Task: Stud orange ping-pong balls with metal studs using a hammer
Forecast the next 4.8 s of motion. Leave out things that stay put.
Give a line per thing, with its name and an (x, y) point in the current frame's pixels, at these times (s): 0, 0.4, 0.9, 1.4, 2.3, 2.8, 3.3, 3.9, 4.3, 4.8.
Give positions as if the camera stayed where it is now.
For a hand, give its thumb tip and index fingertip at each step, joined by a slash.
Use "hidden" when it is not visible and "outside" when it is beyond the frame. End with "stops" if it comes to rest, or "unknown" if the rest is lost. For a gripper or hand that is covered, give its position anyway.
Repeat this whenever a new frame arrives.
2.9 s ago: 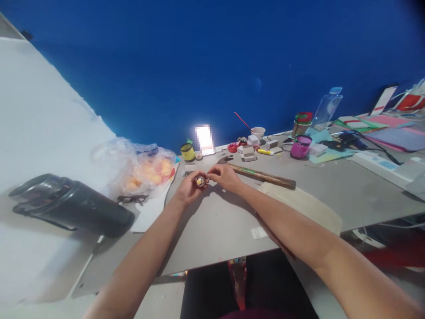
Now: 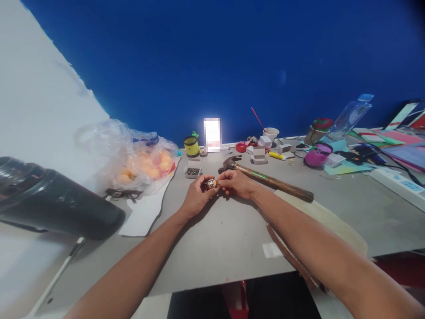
metal-studded orange ping-pong ball: (211, 184) (211, 184) (211, 184) (210, 185) (206, 179) (203, 180) (202, 178) (203, 179) (206, 184) (209, 187)
claw hammer with wooden handle: (266, 179) (266, 179) (266, 179) (266, 179) (265, 180) (254, 169) (254, 165) (264, 177) stops
left hand: (219, 189)/(215, 180) (219, 190)/(214, 181) (219, 190)/(214, 181) (218, 191)/(213, 182) (213, 184)/(208, 176) (212, 182)/(207, 177) (210, 183)/(204, 174) (209, 183)/(202, 175) (213, 186)/(213, 182) (212, 190)/(216, 190)
right hand: (215, 184)/(217, 183) (214, 185)/(217, 184) (213, 185)/(216, 185) (212, 184)/(215, 186) (238, 171)/(244, 167) (227, 166)/(226, 160) (226, 164)/(224, 158) (236, 169)/(237, 165) (237, 171)/(239, 170) (197, 169)/(195, 169)

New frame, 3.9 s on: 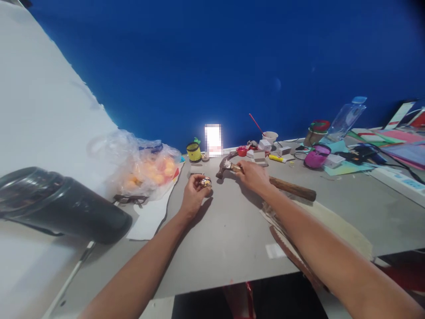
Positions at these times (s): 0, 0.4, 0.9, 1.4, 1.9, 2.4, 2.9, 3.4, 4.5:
metal-studded orange ping-pong ball: (206, 183) (210, 187) (212, 191) (211, 192) (213, 191) (209, 186) (212, 188) (211, 189) (213, 192)
left hand: (212, 187)/(205, 179) (216, 190)/(215, 186) (216, 193)/(219, 193) (216, 194)/(218, 194) (218, 194)/(218, 192) (216, 192)/(213, 180) unknown
right hand: (238, 172)/(239, 168) (239, 175)/(241, 173) (201, 173)/(198, 174) (197, 174)/(194, 173) (196, 174)/(191, 172) (217, 183)/(218, 178) (216, 187)/(218, 184) (215, 191)/(218, 188) (214, 193)/(217, 191)

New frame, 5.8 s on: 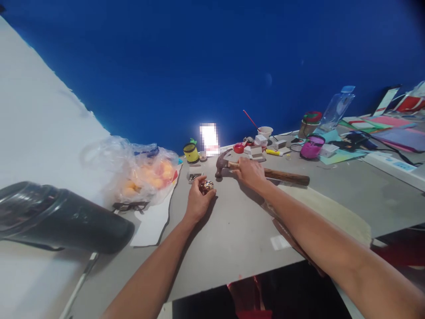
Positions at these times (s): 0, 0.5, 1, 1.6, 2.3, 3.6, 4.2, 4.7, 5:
claw hammer with wooden handle: (263, 172) (247, 167) (248, 167) (267, 175) stops
left hand: (214, 189)/(207, 178) (212, 187)/(204, 177) (212, 186)/(202, 178) (214, 187)/(207, 178) (215, 191)/(209, 181) (217, 194)/(215, 185) (219, 192)/(216, 184) (220, 193)/(221, 185) (220, 193)/(221, 185)
right hand: (235, 170)/(239, 165) (222, 169)/(221, 164) (222, 168)/(220, 164) (238, 170)/(237, 166) (232, 169)/(231, 166) (198, 169)/(196, 170) (217, 188)/(218, 185) (216, 192)/(218, 189) (217, 192)/(219, 189)

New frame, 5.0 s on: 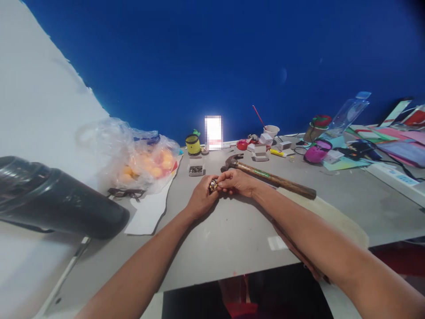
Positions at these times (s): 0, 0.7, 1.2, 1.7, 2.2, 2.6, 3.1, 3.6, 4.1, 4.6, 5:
metal-studded orange ping-pong ball: (214, 185) (215, 186) (220, 186) (213, 183) (210, 178) (210, 177) (212, 177) (211, 179) (214, 180) (226, 188) (234, 192)
claw hammer with wooden handle: (268, 177) (268, 177) (268, 177) (269, 179) (264, 166) (257, 164) (270, 173) (269, 179) stops
left hand: (220, 189)/(221, 180) (216, 190)/(218, 185) (215, 189)/(217, 186) (215, 187)/(214, 175) (212, 182)/(208, 171) (211, 181)/(209, 174) (213, 183)/(209, 170) (216, 184)/(210, 172) (207, 174)/(210, 171) (226, 198)/(226, 184) (224, 197)/(225, 182)
right hand: (217, 187)/(219, 184) (215, 189)/(218, 186) (215, 189)/(217, 187) (237, 166)/(241, 163) (235, 163)/(236, 157) (229, 162)/(227, 154) (240, 165)/(238, 159) (240, 169)/(240, 166) stops

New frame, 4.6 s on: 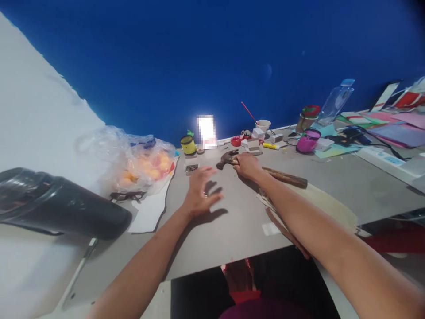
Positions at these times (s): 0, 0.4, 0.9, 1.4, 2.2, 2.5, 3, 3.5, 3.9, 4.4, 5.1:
metal-studded orange ping-pong ball: (212, 181) (221, 185) (248, 134) (248, 134) (248, 134) (248, 134) (250, 137) (251, 138) (248, 140) (227, 148) (194, 147)
left hand: (220, 192)/(220, 180) (219, 193)/(220, 178) (193, 162)/(192, 154) (221, 185)/(223, 189) (219, 186)/(220, 189) (219, 184)/(220, 188) (224, 161)/(228, 160) (239, 149)/(242, 146) (241, 149)/(242, 146) (218, 149)/(218, 147) (191, 145)/(193, 146)
right hand: (234, 166)/(236, 162) (233, 166)/(235, 160) (238, 165)/(238, 159) (237, 165)/(237, 160) (236, 165)/(238, 161) (237, 165)/(238, 161) (231, 165)/(235, 162) (225, 168)/(229, 168) (225, 167)/(228, 167) (226, 167)/(230, 168) (226, 168)/(231, 169)

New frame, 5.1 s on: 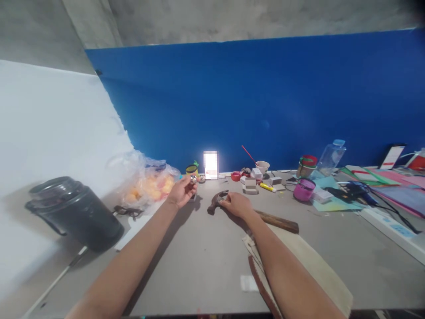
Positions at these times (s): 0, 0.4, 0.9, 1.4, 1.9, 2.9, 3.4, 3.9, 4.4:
metal-studded orange ping-pong ball: (193, 179) (194, 177) (202, 186) (215, 190) (196, 181) (197, 183) (197, 183) (197, 183) hidden
left hand: (193, 175)/(195, 176) (197, 178)/(193, 174) (188, 176)/(188, 178) (212, 190)/(214, 191) (195, 176)/(194, 175) (185, 206)/(183, 209) (193, 198)/(192, 198) (196, 192)/(192, 193) (190, 195)/(189, 190)

